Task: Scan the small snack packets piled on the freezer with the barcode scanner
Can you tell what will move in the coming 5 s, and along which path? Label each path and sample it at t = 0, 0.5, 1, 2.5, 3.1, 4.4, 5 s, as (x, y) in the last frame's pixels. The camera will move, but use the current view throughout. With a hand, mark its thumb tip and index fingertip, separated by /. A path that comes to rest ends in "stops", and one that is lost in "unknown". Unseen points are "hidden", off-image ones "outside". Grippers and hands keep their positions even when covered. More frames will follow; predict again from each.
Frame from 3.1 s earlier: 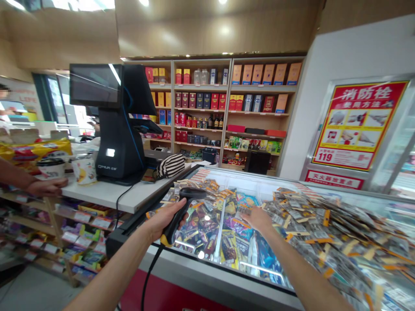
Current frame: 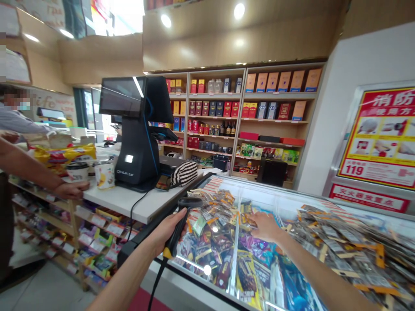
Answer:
black and yellow barcode scanner: (180, 222) (199, 229) (218, 235) (211, 234) (217, 229) (185, 225) (210, 228)
small orange-edged snack packet: (248, 220) (264, 211) (268, 220) hidden hidden hidden hidden
small orange-edged snack packet: hidden hidden hidden (257, 219) (268, 214) hidden hidden
small silver snack packet: hidden hidden hidden hidden hidden (241, 204) (258, 233)
left hand: (186, 209)/(187, 225) (206, 212)/(209, 226) (226, 219)/(225, 235) (218, 218)/(220, 233) (223, 215)/(225, 228) (191, 210)/(194, 223) (217, 214)/(220, 227)
right hand: (253, 231)/(247, 218) (272, 218)/(267, 215) (273, 218)/(271, 221) (260, 222)/(261, 223) (274, 216)/(275, 216) (249, 206)/(244, 208) (271, 222)/(261, 220)

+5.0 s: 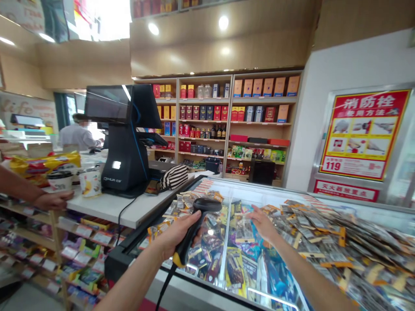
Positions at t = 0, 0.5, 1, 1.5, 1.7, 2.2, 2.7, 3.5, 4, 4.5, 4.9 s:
black and yellow barcode scanner: (194, 225) (195, 231) (193, 227) (210, 227) (213, 227) (216, 223) (212, 220) (200, 219) (170, 222) (176, 223) (186, 225)
small silver snack packet: (244, 230) (242, 232) (239, 229) (262, 211) (263, 211) (262, 208) (262, 206) hidden hidden hidden hidden
small orange-edged snack packet: hidden hidden hidden hidden hidden hidden hidden hidden (221, 208) (231, 203) (240, 211)
left hand: (200, 212)/(203, 224) (202, 216)/(204, 228) (199, 212)/(201, 226) (215, 213)/(217, 226) (219, 213)/(221, 225) (220, 210)/(224, 223) (218, 209)/(219, 220) (205, 207)/(208, 218) (175, 208)/(180, 219) (182, 210)/(185, 221) (193, 210)/(195, 222)
right hand: (254, 218)/(247, 217) (244, 232)/(244, 230) (252, 232)/(245, 227) (263, 215)/(263, 210) stops

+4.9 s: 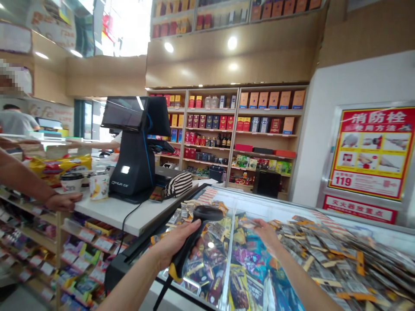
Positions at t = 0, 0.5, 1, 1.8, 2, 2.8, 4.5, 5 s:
black and yellow barcode scanner: (193, 235) (194, 237) (192, 239) (198, 238) (204, 238) (234, 223) hidden (331, 245)
small orange-edged snack packet: (247, 223) (247, 250) (246, 242) (253, 226) (254, 222) hidden hidden hidden
left hand: (201, 219)/(203, 232) (202, 222)/(205, 235) (199, 224)/(203, 236) (206, 223)/(210, 235) (210, 222)/(215, 235) (235, 207)/(238, 223) (228, 219)/(226, 220) unknown
right hand: (254, 228)/(250, 224) (247, 241)/(255, 245) (252, 231)/(246, 229) unknown

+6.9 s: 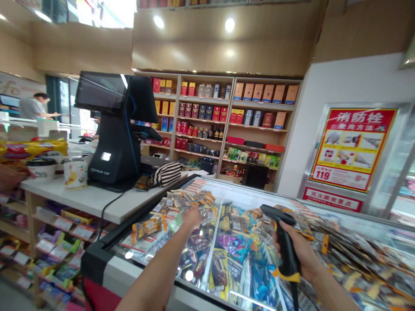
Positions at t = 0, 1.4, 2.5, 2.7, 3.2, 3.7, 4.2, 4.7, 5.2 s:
black and yellow barcode scanner: (284, 239) (266, 237) (290, 231) (270, 231) (252, 234) (233, 249) (241, 234) (247, 229) (305, 224)
small orange-edged snack packet: (202, 210) (211, 200) hidden hidden hidden hidden hidden hidden hidden
small orange-edged snack packet: hidden hidden hidden hidden (168, 213) (192, 211) (201, 211) (209, 212) (232, 216)
left hand: (202, 214)/(198, 207) (211, 202)/(210, 202) (215, 217)/(214, 211) (170, 216)/(168, 212) (167, 220)/(166, 218) (190, 202)/(197, 204) unknown
right hand: (278, 224)/(275, 235) (263, 219)/(258, 232) (286, 217)/(283, 225) (264, 216)/(262, 225) (247, 220)/(244, 232) (230, 227)/(226, 245) (238, 217)/(232, 227) (245, 210)/(239, 222) (300, 211)/(298, 219)

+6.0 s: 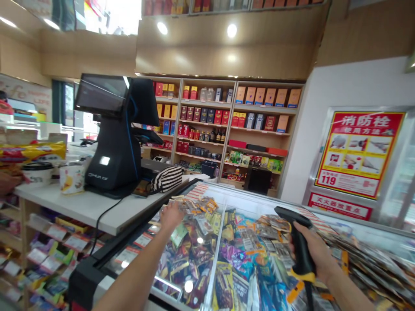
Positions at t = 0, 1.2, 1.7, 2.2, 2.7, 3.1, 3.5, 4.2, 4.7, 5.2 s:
black and yellow barcode scanner: (299, 239) (261, 262) (308, 250) (357, 265) (291, 251) (259, 253) (258, 250) (269, 248) (265, 248) (301, 242)
small orange-edged snack packet: hidden (203, 209) (228, 222) hidden hidden hidden hidden hidden hidden hidden
small silver snack packet: hidden hidden hidden hidden (168, 215) (192, 214) (208, 214) (213, 210) (215, 213) (237, 218)
left hand: (181, 213)/(179, 204) (199, 212)/(200, 214) (224, 221)/(223, 221) unknown
right hand: (291, 225)/(291, 237) (255, 237)/(248, 252) (301, 231)/(297, 241) (344, 243)/(343, 253) (283, 231)/(280, 244) (254, 229)/(248, 245) (252, 225)/(247, 242) (261, 225)/(254, 237) (260, 225)/(254, 241) (294, 224)/(292, 235)

